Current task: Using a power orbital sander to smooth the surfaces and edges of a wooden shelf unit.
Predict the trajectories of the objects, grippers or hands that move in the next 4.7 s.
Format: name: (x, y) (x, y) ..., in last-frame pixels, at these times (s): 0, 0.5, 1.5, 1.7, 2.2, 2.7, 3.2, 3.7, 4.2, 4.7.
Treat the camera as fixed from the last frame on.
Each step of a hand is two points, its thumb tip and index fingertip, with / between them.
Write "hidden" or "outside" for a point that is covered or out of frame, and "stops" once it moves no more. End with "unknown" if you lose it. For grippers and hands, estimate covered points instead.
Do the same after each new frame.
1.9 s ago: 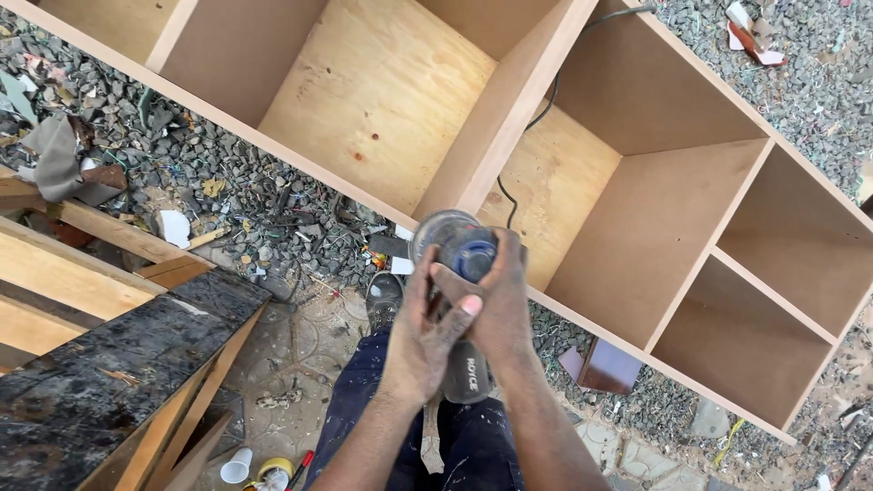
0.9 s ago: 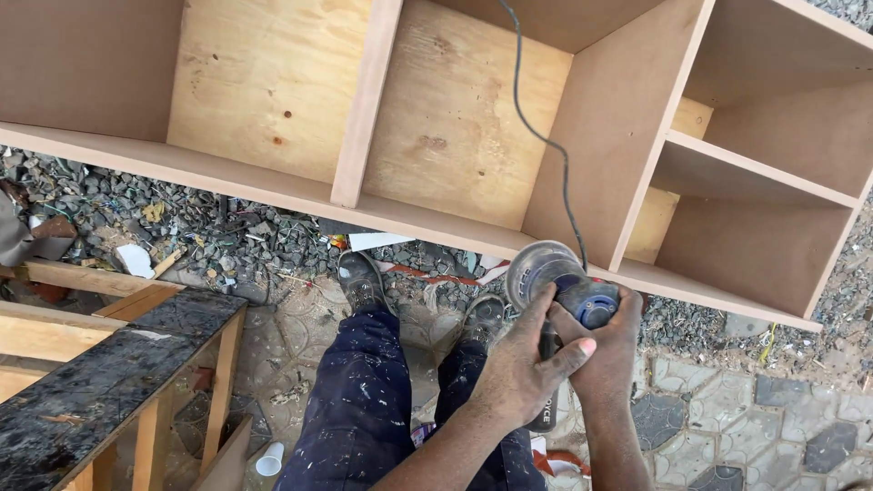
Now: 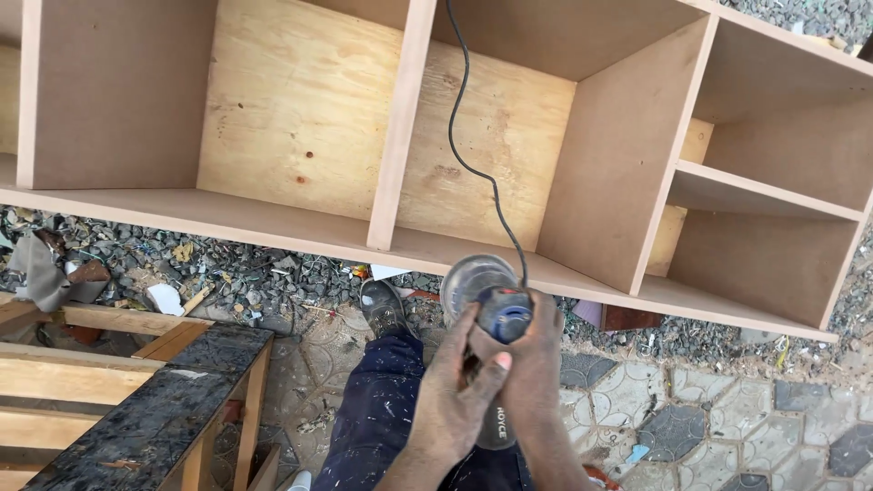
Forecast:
blue orbital sander: (494, 303) (368, 291) (741, 340) (709, 330) (607, 316) (526, 302) (763, 333) (767, 316) (665, 297) (699, 327)
black power cord: (460, 160) (473, 155) (633, 187) (637, 180) (614, 164) (545, 178) (696, 191) (708, 173) (719, 149) (593, 147)
left hand: (502, 358)/(469, 305) (364, 327)/(344, 299) (768, 382)/(715, 335) (735, 374)/(682, 329) (616, 368)/(583, 327) (519, 352)/(485, 308) (822, 378)/(734, 326) (631, 240)/(625, 238) (639, 237)/(612, 242) (631, 193)/(628, 182)
right hand: (461, 325)/(514, 292) (336, 333)/(379, 282) (726, 348)/(758, 342) (690, 341)/(725, 329) (580, 341)/(624, 308) (504, 337)/(537, 289) (721, 348)/(760, 327) (757, 334)/(789, 310) (648, 326)/(668, 283) (685, 361)/(703, 320)

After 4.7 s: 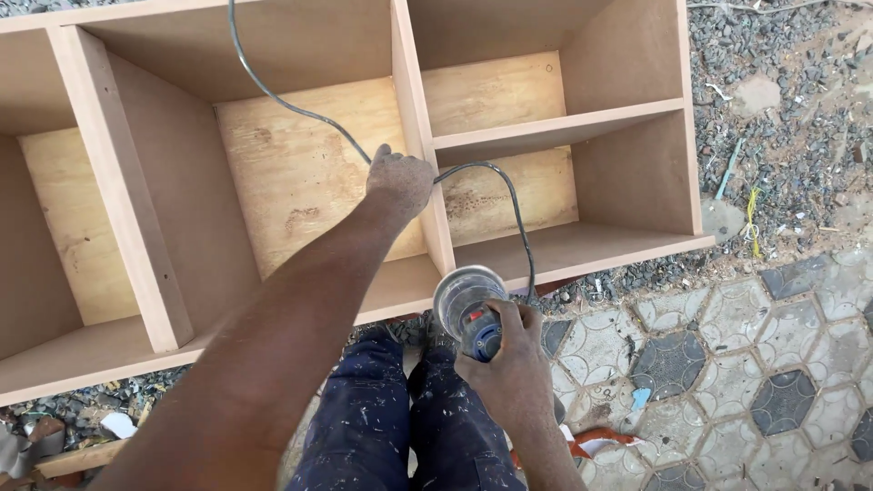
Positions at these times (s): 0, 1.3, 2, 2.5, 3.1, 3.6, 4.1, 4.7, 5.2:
blue orbital sander: (476, 318) (524, 208) (523, 207) (501, 156) (550, 216) (643, 165) (514, 170) (472, 151) (466, 222)
black power cord: (366, 158) (339, 254) (359, 250) (341, 235) (344, 234) (303, 270) (185, 287) (205, 307) (185, 296)
left hand: (428, 184)/(425, 173) (453, 242)/(414, 246) (483, 272)/(467, 282) (445, 239)/(448, 251) (435, 267)/(430, 313) (416, 380)/(374, 378) (261, 333)/(241, 347) (240, 355)/(249, 355) (194, 367)/(199, 358)
right hand: (461, 364)/(486, 306) (524, 238)/(575, 239) (526, 233)/(575, 228) (502, 362)/(499, 347) (567, 248)/(603, 243) (640, 216)/(711, 221) (523, 216)/(559, 156) (476, 187)/(489, 124) (481, 256)/(475, 199)

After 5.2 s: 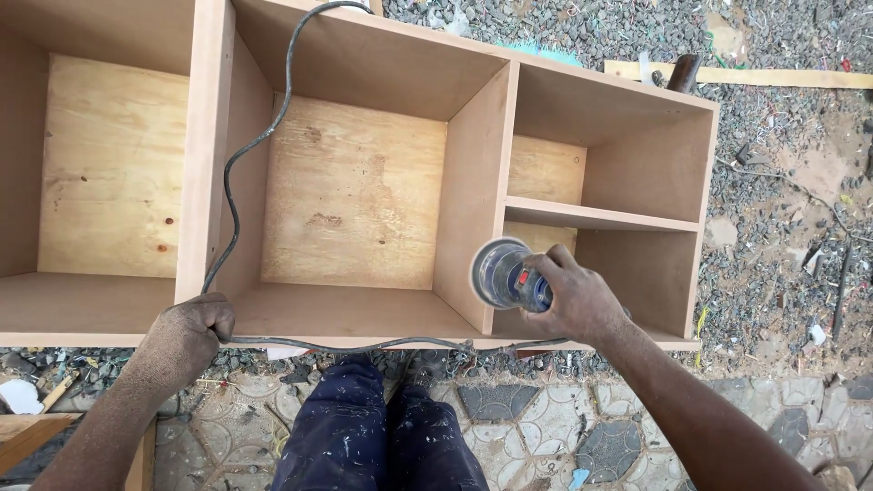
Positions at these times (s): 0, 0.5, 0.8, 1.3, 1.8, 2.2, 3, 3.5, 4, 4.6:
blue orbital sander: (516, 278) (510, 296) (522, 297) (508, 285) (517, 193) (493, 287) (528, 193) (497, 145) (476, 318) (506, 99)
black power cord: (213, 273) (209, 274) (213, 275) (270, 270) (394, 139) (350, 228) (386, 225) (354, 325) (337, 348) (369, 281)
left hand: (195, 350)/(208, 342) (196, 346)/(210, 338) (216, 338)/(241, 330) (312, 305)/(320, 304) (410, 280)/(403, 281) (398, 287)/(396, 251) (454, 248)/(452, 243) (458, 279)/(448, 310) (419, 317)/(414, 362) (498, 248)/(489, 277)
right hand: (523, 312)/(528, 260) (520, 335)/(521, 280) (528, 336)/(532, 279) (507, 322)/(521, 271) (514, 218)/(539, 171) (486, 318)/(499, 268) (532, 212)/(545, 155) (490, 162)/(482, 104) (487, 351)/(463, 293) (510, 115)/(502, 59)

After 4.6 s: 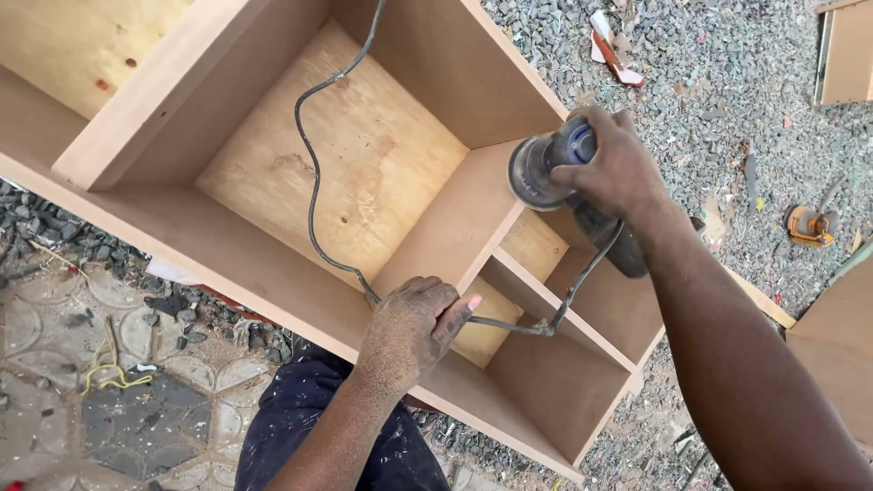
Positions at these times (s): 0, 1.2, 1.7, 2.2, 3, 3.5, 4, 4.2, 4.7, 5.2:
blue orbital sander: (554, 164) (593, 158) (482, 293) (473, 321) (559, 283) (551, 261) (545, 260) (571, 275) (633, 345) (676, 389)
black power cord: (325, 256) (368, 226) (333, 283) (338, 281) (373, 249) (354, 219) (371, 220) (400, 235) (475, 292) (481, 307)
left hand: (476, 298)/(448, 320) (489, 314)/(462, 335) (392, 353)/(353, 391) (379, 304)/(377, 352) (431, 300)/(418, 341) (426, 284)/(410, 321) (446, 277)/(428, 308) (468, 287)/(453, 320) (551, 349)/(538, 377) (568, 366)/(553, 389)
right hand: (550, 179)/(571, 126) (597, 162)/(634, 138) (468, 332)/(492, 273) (448, 344)/(482, 304) (556, 282)/(590, 286) (545, 257)/(583, 266) (535, 257)/(573, 263) (561, 273)/(596, 279) (630, 346)/(657, 347) (678, 388)/(705, 398)

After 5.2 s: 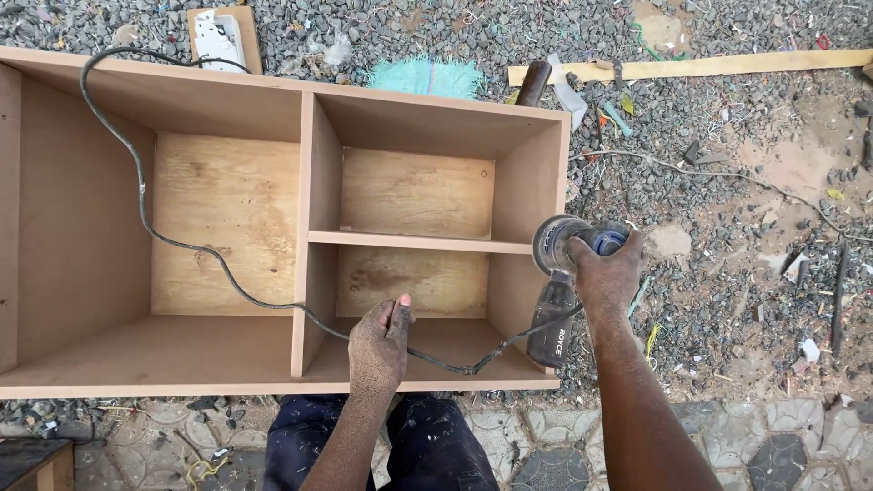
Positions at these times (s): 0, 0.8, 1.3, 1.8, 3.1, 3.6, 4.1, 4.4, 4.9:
blue orbital sander: (578, 245) (356, 255) (404, 257) (531, 251) (495, 236) (426, 225) (455, 246) (573, 262) (589, 312)
black power cord: (252, 300) (144, 307) (204, 295) (255, 292) (225, 268) (183, 293) (246, 280) (356, 319) (395, 361)
left hand: (403, 296)/(410, 323) (229, 307)/(243, 331) (281, 311)/(292, 336) (394, 333)/(390, 359) (360, 345)/(337, 371) (311, 353)/(300, 364) (339, 299)/(333, 321) (471, 344)/(460, 370) (507, 400)/(495, 424)
right hand: (570, 245)/(621, 235) (336, 276)/(383, 245) (384, 281)/(433, 261) (525, 253)/(576, 238) (491, 228)/(539, 209) (419, 232)/(463, 201) (439, 268)/(470, 224) (569, 285)/(586, 237) (588, 342)/(597, 293)

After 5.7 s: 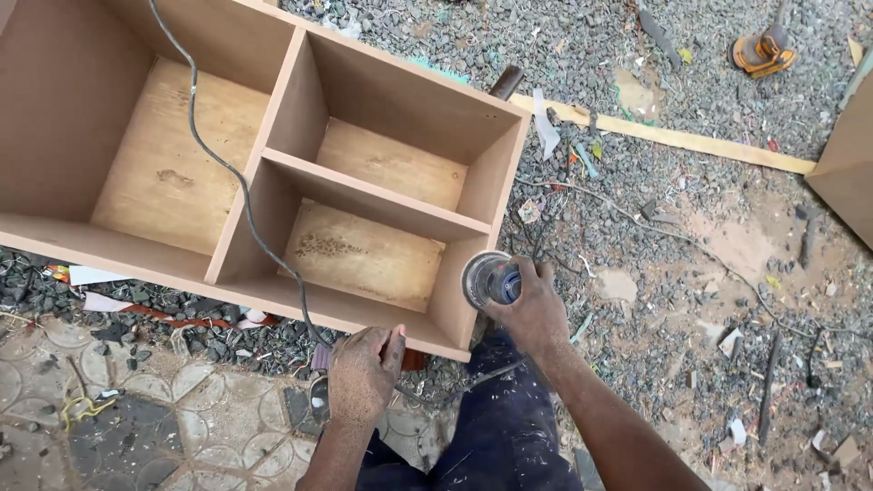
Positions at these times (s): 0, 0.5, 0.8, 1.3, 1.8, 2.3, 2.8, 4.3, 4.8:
blue orbital sander: (494, 281) (546, 111) (553, 119) (480, 69) (529, 110) (526, 175) (528, 199) (521, 282) (534, 304)
black power cord: (286, 267) (403, 210) (414, 195) (392, 205) (386, 221) (392, 266) (448, 217) (538, 278) (548, 309)
left hand: (402, 330)/(389, 359) (501, 208)/(495, 235) (525, 210)/(519, 238) (507, 194)/(507, 220) (501, 226)/(499, 249) (471, 311)/(461, 300) (507, 252)/(487, 248) (599, 312)/(578, 302) (612, 329)/(593, 318)
right hand: (487, 302)/(511, 259) (549, 125)/(558, 86) (558, 129)/(563, 90) (489, 80)/(489, 34) (534, 117)/(540, 70) (527, 183)/(529, 142) (538, 214)/(526, 174) (527, 296)/(508, 255) (547, 312)/(513, 286)

